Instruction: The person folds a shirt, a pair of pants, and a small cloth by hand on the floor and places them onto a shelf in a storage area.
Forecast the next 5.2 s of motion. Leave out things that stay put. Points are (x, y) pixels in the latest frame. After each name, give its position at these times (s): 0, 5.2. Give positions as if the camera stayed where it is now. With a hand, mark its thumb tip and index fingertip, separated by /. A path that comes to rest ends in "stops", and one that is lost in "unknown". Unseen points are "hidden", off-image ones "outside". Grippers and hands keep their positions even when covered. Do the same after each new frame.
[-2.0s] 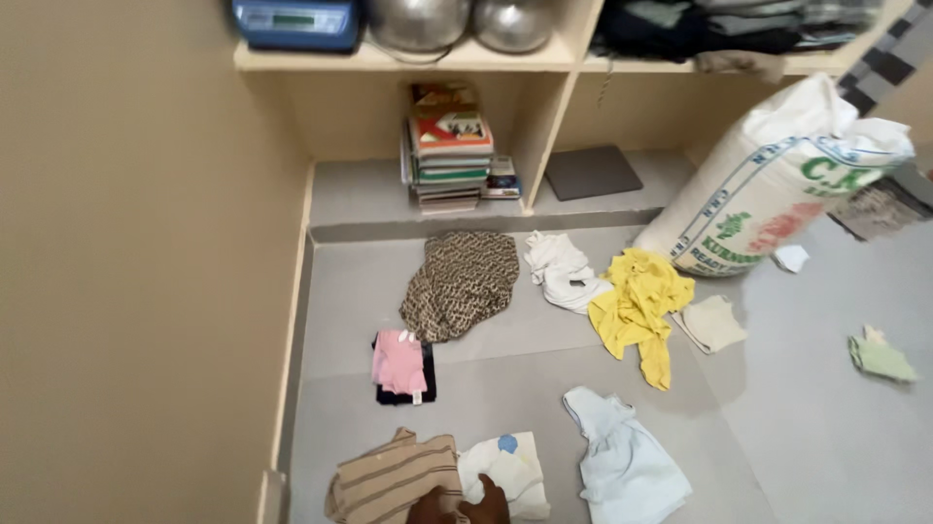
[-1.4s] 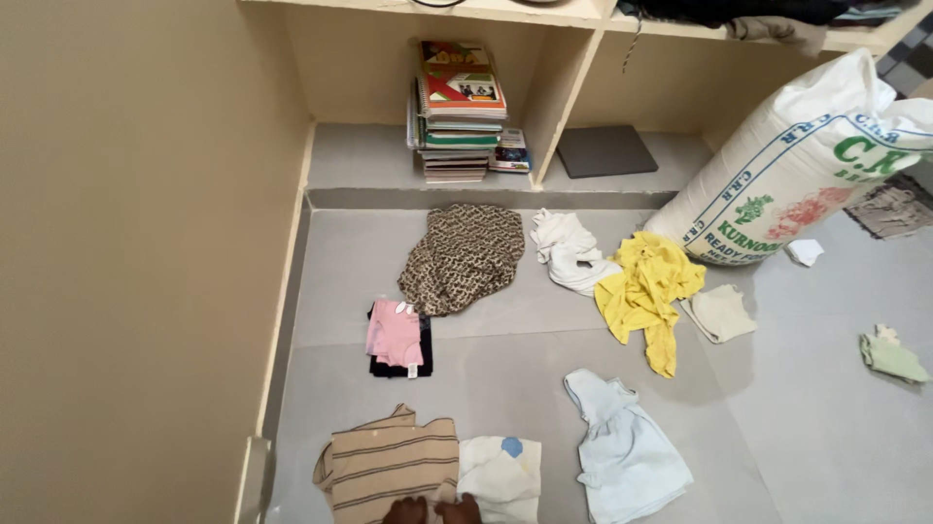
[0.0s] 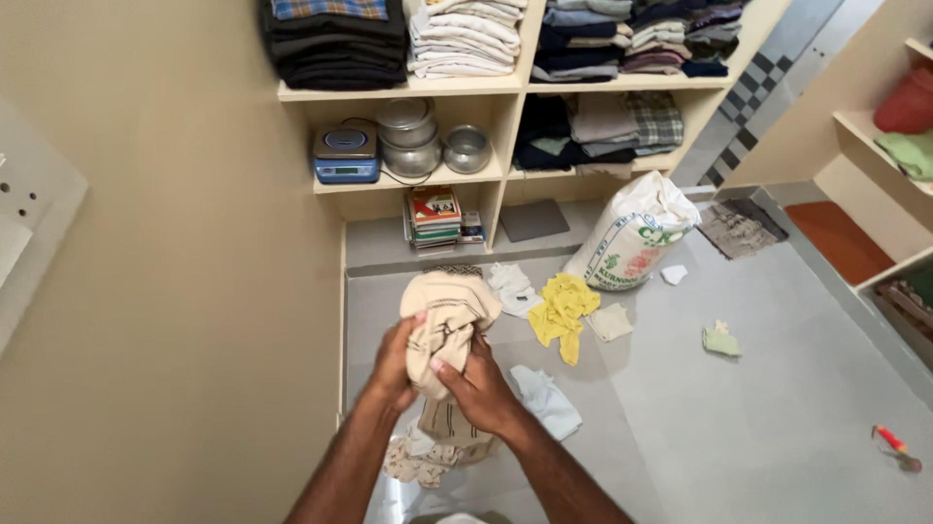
beige striped shirt: (446, 332) (533, 214)
left hand: (419, 315)/(445, 313) (484, 125)/(505, 122)
right hand: (445, 360)/(439, 340) (595, 320)/(600, 307)

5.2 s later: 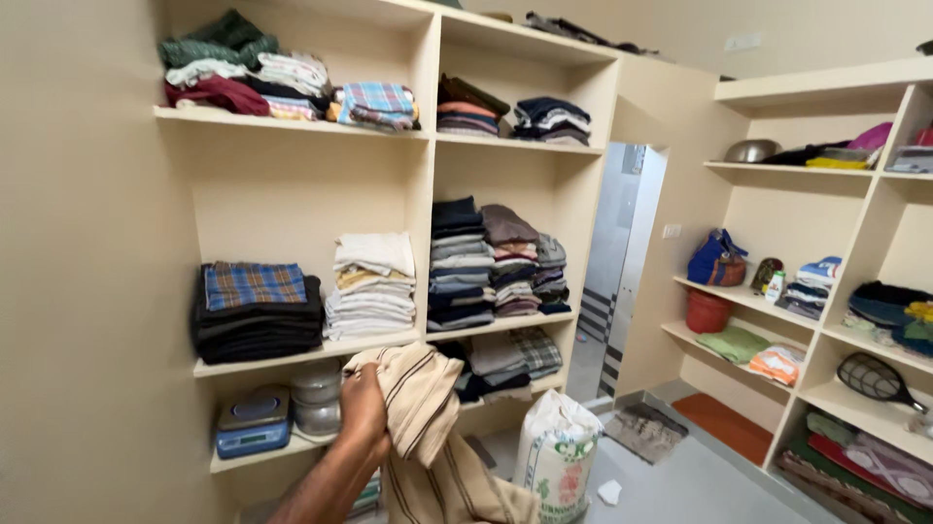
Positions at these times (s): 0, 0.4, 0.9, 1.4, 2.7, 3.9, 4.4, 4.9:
beige striped shirt: (423, 422) (422, 523) outside outside (791, 404) (814, 335) (746, 330) (708, 283)
left hand: (376, 362)/(393, 358) (356, 463)/(373, 462) outside outside (723, 455)/(717, 463) (838, 282)/(832, 279) unknown
right hand: outside/(518, 520) outside/(548, 514) (546, 492)/(539, 477) (599, 514)/(584, 459) (841, 356)/(840, 346) (809, 380)/(796, 368) (746, 361)/(739, 352) (748, 298)/(749, 295)

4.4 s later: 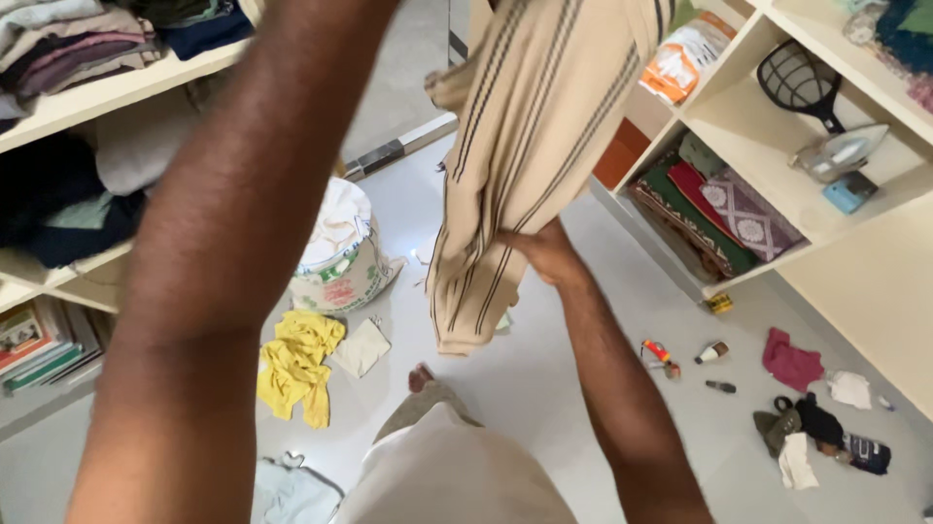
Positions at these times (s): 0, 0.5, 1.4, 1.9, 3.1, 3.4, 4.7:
beige striped shirt: (525, 146) outside outside (464, 28) (506, 104) (509, 97) (173, 141)
right hand: (495, 235)/(497, 201) (574, 28)/(580, 16) outside (426, 65)/(419, 8) (583, 97)/(572, 37) (479, 129)/(483, 74) (203, 138)/(156, 63)

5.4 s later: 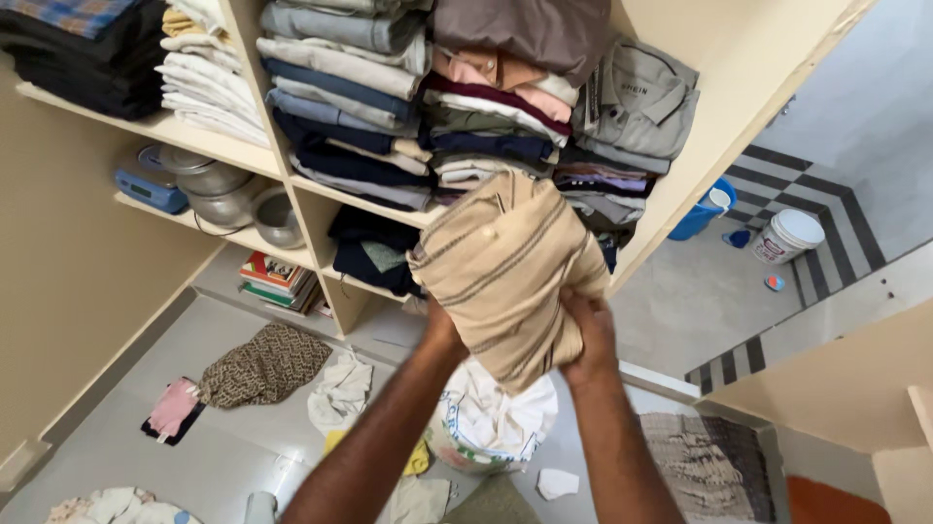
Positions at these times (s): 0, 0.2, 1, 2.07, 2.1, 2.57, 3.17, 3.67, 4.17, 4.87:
beige striped shirt: (507, 277) (533, 185) outside outside outside outside hidden hidden hidden hidden
left hand: (462, 256)/(479, 245) (402, 164)/(458, 159) outside (517, 41)/(506, 1) (520, 57)/(509, 13) (428, 332)/(395, 278) outside outside outside unknown
right hand: (567, 291)/(565, 271) (593, 201)/(600, 171) outside outside outside (511, 122)/(524, 90) (393, 329)/(389, 304) outside outside unknown

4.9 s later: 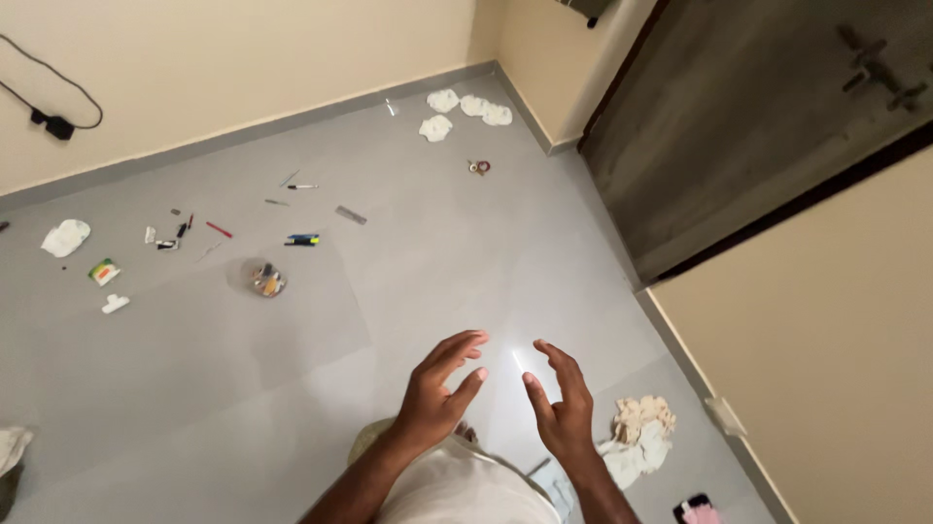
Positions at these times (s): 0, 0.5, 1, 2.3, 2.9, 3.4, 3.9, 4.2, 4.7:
white patterned diaper: (434, 128) (434, 128) (434, 128) (434, 128) (434, 128) (434, 128) (442, 115) (444, 82) outside
left hand: (482, 373)/(481, 338) (419, 187)/(403, 160) (430, 66)/(434, 53) outside (443, 52)/(442, 50) (438, 126)/(432, 125) (442, 116)/(439, 117) (446, 72)/(443, 76) outside
right hand: (524, 376)/(538, 344) (515, 198)/(521, 181) (495, 76)/(495, 91) outside (455, 43)/(467, 45) (448, 117)/(464, 125) (441, 111)/(442, 115) (446, 76)/(446, 81) outside

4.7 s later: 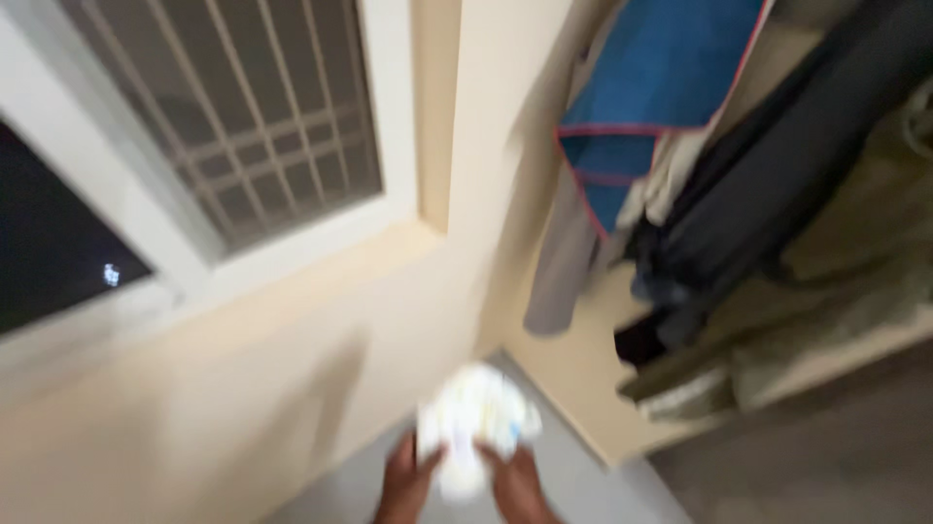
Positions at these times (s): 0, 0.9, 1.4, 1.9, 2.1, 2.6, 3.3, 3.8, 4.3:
white patterned diaper: (474, 422) outside outside hidden hidden hidden hidden hidden hidden
left hand: (446, 435)/(441, 422) outside outside unknown
right hand: (481, 445)/(480, 436) outside outside unknown

